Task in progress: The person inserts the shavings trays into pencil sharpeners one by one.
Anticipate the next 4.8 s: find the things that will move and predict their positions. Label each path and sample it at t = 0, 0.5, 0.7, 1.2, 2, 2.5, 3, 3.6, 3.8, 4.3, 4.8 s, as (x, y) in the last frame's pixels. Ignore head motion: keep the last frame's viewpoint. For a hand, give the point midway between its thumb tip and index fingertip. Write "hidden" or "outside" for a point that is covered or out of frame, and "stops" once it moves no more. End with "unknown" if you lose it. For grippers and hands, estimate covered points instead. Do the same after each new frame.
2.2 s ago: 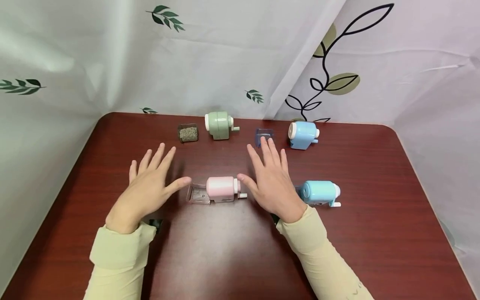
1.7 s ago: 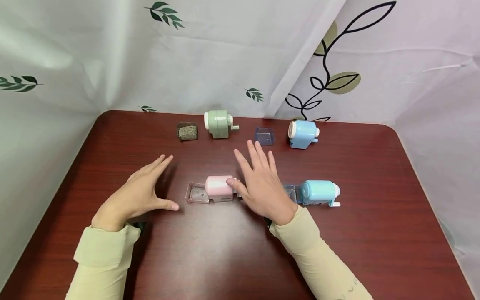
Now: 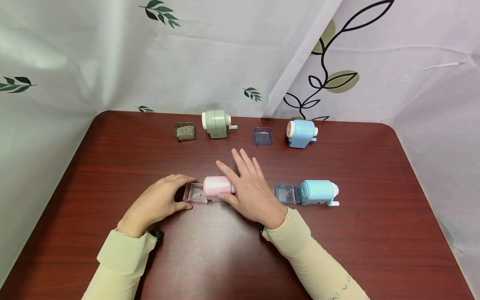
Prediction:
clear pink shavings tray: (195, 193) (195, 193) (196, 194) (200, 195) (203, 194) (206, 194) (209, 195) (211, 196) (211, 196) (213, 198) (215, 199)
left hand: (187, 193) (187, 195) (188, 195) (190, 197) (192, 196) (196, 195) (200, 196) (202, 196) (203, 196) (205, 199) (207, 196)

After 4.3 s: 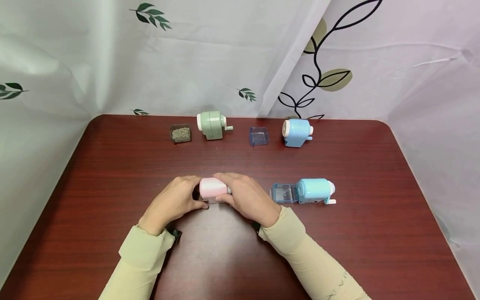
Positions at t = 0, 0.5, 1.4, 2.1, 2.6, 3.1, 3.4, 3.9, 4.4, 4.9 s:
left hand: (202, 201) (204, 198) (208, 194) (207, 187) (213, 184) (241, 180) (263, 182) (280, 193) stops
right hand: (209, 189) (209, 188) (208, 189) (224, 177) (267, 171) (300, 172) (308, 177) (310, 180) (310, 182) (307, 185)

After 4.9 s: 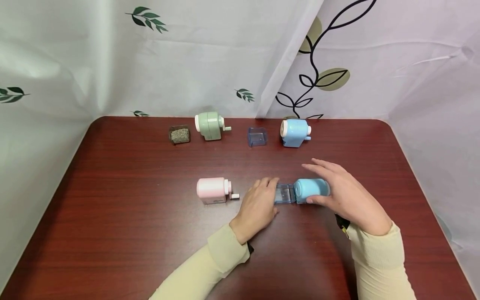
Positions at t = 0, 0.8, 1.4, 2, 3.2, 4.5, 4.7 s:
clear light blue shavings tray: (282, 193) (282, 194) (283, 194) (285, 195) (290, 193) (294, 194) (294, 194)
left hand: (275, 194) (276, 195) (278, 196) (280, 197) (286, 195) (292, 196) (292, 196)

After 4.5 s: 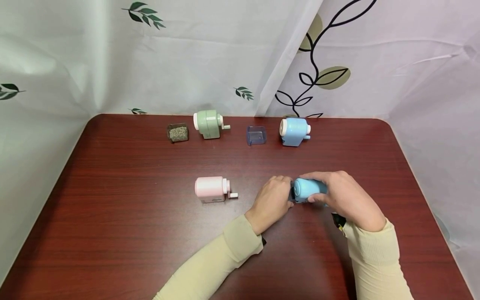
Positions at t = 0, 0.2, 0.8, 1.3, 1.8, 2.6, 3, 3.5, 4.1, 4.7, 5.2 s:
left hand: (291, 195) (291, 195) (292, 196) (294, 195) (296, 195) (298, 195) (298, 194) (298, 190) (271, 163) (199, 126) (174, 125)
right hand: (302, 191) (302, 191) (302, 191) (303, 191) (303, 191) (302, 191) (302, 191) (304, 190) (302, 172) (284, 146) (256, 127)

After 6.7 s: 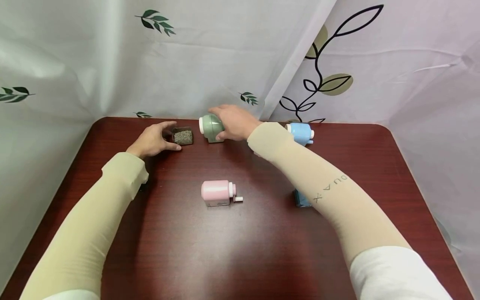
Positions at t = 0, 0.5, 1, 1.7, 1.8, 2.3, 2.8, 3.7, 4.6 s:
dark tray filled with shavings: (183, 137) (183, 137) (187, 136) (192, 136) (192, 136) (195, 137) (198, 136) (200, 136) (204, 137)
left hand: (173, 135) (174, 136) (178, 136) (183, 135) (184, 135) (186, 136) (189, 135) (193, 133) (197, 133)

